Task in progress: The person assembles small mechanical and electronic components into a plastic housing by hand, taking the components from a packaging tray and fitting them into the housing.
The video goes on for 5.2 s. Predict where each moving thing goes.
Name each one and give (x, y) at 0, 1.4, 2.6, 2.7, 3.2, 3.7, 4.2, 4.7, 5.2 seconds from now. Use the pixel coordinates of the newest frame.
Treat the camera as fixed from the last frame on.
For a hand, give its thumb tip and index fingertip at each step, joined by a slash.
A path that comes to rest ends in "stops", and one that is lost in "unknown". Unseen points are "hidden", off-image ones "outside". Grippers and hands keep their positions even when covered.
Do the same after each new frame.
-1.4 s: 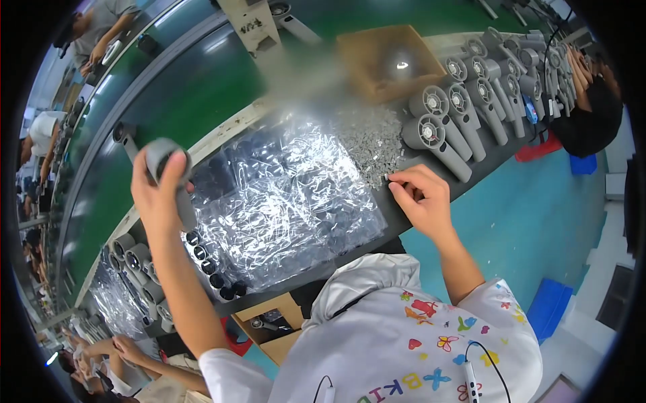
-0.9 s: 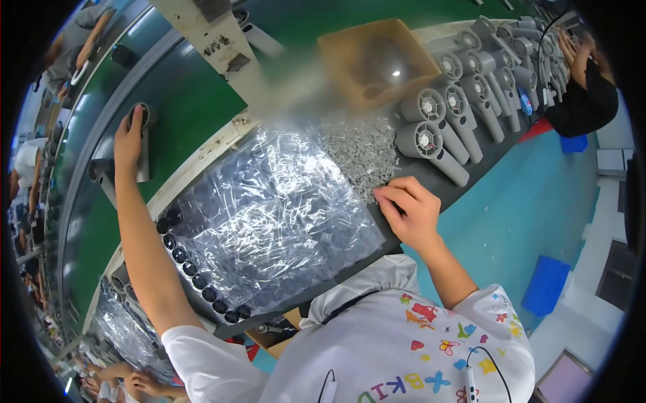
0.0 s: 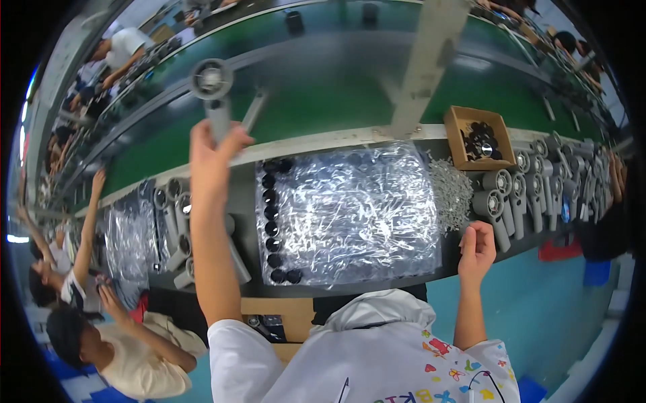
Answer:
grey handheld fan housing: (214, 95) (330, 247) (254, 264) (253, 265) (251, 266) (301, 259) (338, 255) stops
round black cap: (294, 275) (294, 275) (291, 277) (290, 277) (319, 243) (341, 238) (352, 234) (351, 236) (352, 240)
left hand: (241, 132)/(225, 121) (350, 267)/(335, 235) (272, 268)/(261, 253) (271, 268)/(260, 253) (268, 270)/(257, 255) (317, 267)/(301, 241) (350, 266)/(337, 236) stops
right hand: (469, 228)/(468, 226) (353, 251)/(349, 245) (306, 282)/(298, 276) (306, 283)/(297, 278) (332, 228)/(318, 240) (351, 238)/(340, 222) (361, 237)/(352, 219) (356, 240)/(348, 226) (357, 243)/(348, 229)

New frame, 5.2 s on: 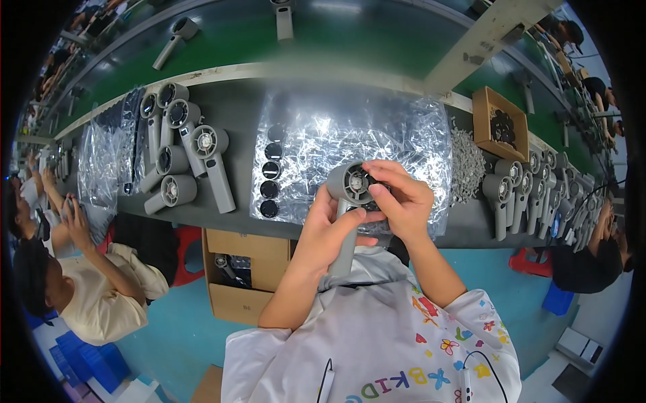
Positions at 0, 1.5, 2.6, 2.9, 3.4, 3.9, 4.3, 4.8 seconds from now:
grey handheld fan housing: (350, 197) (348, 192) (360, 195) (361, 199) (356, 199) (350, 220) (355, 220) (353, 207)
round black cap: (370, 183) (370, 179) (367, 206) (369, 214) (364, 214) (362, 234) (365, 225) (368, 214)
left hand: (360, 209)/(353, 179) (361, 208)/(351, 174) (365, 216)/(341, 171) (364, 220)/(339, 172) (360, 219)/(337, 178) (348, 202)/(345, 166) (368, 209)/(364, 190) (351, 178)/(356, 168)
right hand: (373, 188)/(369, 170) (373, 189)/(370, 171) (375, 212)/(379, 150) (379, 210)/(361, 164) (375, 210)/(359, 165) (366, 236)/(352, 180) (379, 236)/(351, 195) (372, 206)/(351, 187)

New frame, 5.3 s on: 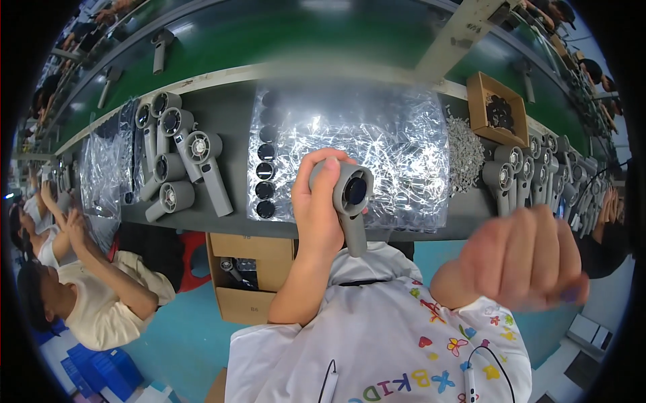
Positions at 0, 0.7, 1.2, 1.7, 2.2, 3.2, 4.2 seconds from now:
grey handheld fan housing: (349, 203) (345, 204) (317, 203) (281, 50) (283, 20) hidden (170, 44)
grey handheld fan housing: (420, 24) (420, 24) (420, 24) (420, 24) (420, 24) (354, 173) (327, 185)
round black cap: (355, 190) (338, 182) (321, 176) (316, 23) hidden hidden hidden
left hand: (331, 162)/(346, 160) (322, 156)/(350, 157) (280, 162)/(340, 150) (335, 33)/(321, 37) (314, 12)/(288, 1) (365, 189)/(344, 148) (342, 195)/(323, 177)
right hand: (546, 273)/(517, 268) (452, 205)/(456, 226) (450, 194)/(458, 213) (455, 201)/(461, 197) (449, 204)/(454, 200) (441, 203)/(441, 200) (389, 187)/(388, 179)

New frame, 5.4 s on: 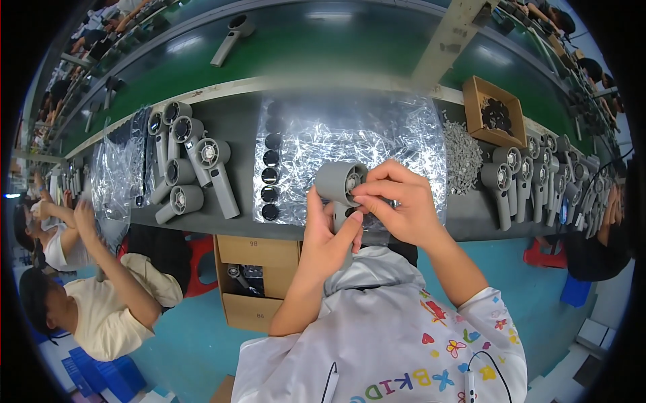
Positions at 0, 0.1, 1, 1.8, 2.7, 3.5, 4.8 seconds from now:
grey handheld fan housing: (341, 193) (342, 194) (291, 201) (241, 165) (312, 189) (350, 182) (359, 181)
round black cap: (270, 212) (270, 212) (270, 212) hidden (366, 171) (373, 171) (377, 176)
left hand: (358, 213)/(337, 181) (358, 215)/(339, 184) (318, 216)/(303, 190) (259, 166)/(259, 158) (327, 196)/(311, 165) (364, 195)/(330, 158) (369, 197)/(335, 161)
right hand: (364, 198)/(359, 190) (365, 201)/(360, 193) (332, 223)/(310, 196) (280, 220)/(283, 216) (364, 176)/(358, 152) (380, 179)/(379, 159) (382, 186)/(380, 164)

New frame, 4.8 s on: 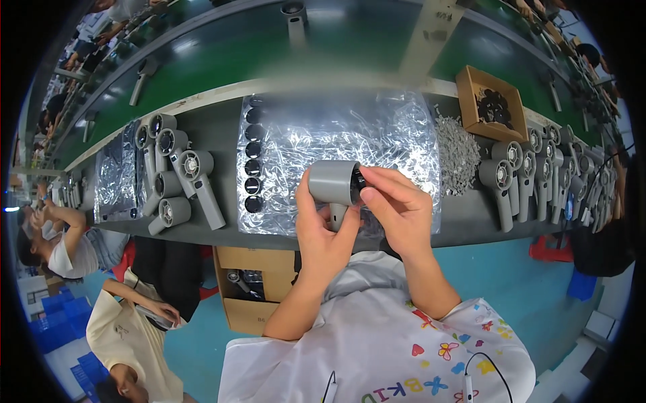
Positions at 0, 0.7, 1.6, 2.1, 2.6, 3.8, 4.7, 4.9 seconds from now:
grey handheld fan housing: (334, 190) (335, 196) (332, 199) (337, 207) (352, 216) (359, 221) (351, 226) (358, 216)
round black cap: (358, 182) (354, 187) (346, 188) (344, 200) (361, 232) (365, 237) (344, 218) (359, 227)
left hand: (353, 204)/(315, 167) (353, 209)/(319, 173) (352, 211)/(331, 175) (357, 221)/(342, 186) (361, 235)/(336, 195) (367, 247)/(341, 200) (330, 215)/(356, 208) (350, 226)/(341, 192)
right hand: (365, 193)/(363, 169) (360, 195)/(358, 175) (357, 202)/(350, 185) (363, 216)/(353, 199) (372, 225)/(364, 181) (379, 235)/(355, 191) (368, 235)/(367, 191) (375, 229)/(368, 185)

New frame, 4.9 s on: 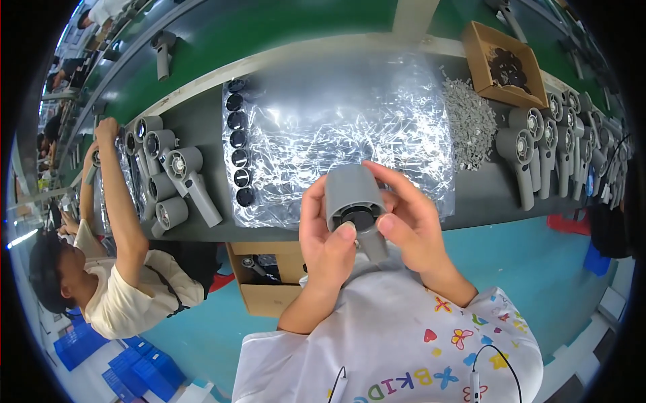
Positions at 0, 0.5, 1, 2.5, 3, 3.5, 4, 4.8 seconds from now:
grey handheld fan housing: (356, 207) (339, 213) (329, 216) (288, 19) (204, 36) (110, 85) stops
grey handheld fan housing: (508, 17) (508, 17) (508, 17) (508, 17) (474, 6) outside (279, 11) (325, 164)
round black cap: (358, 220) (354, 243) hidden hidden hidden hidden hidden hidden
left hand: (347, 221)/(339, 176) (321, 220)/(330, 165) (340, 228)/(326, 180) outside outside (418, 1)/outside (288, 87)/(270, 53) (354, 193)/(328, 163)
right hand: (378, 221)/(369, 166) (360, 237)/(353, 171) (360, 240)/(342, 180) (461, 178)/(467, 172) (468, 181)/(475, 178) (469, 184)/(476, 182) (478, 186)/(482, 177) (362, 182)/(356, 172)

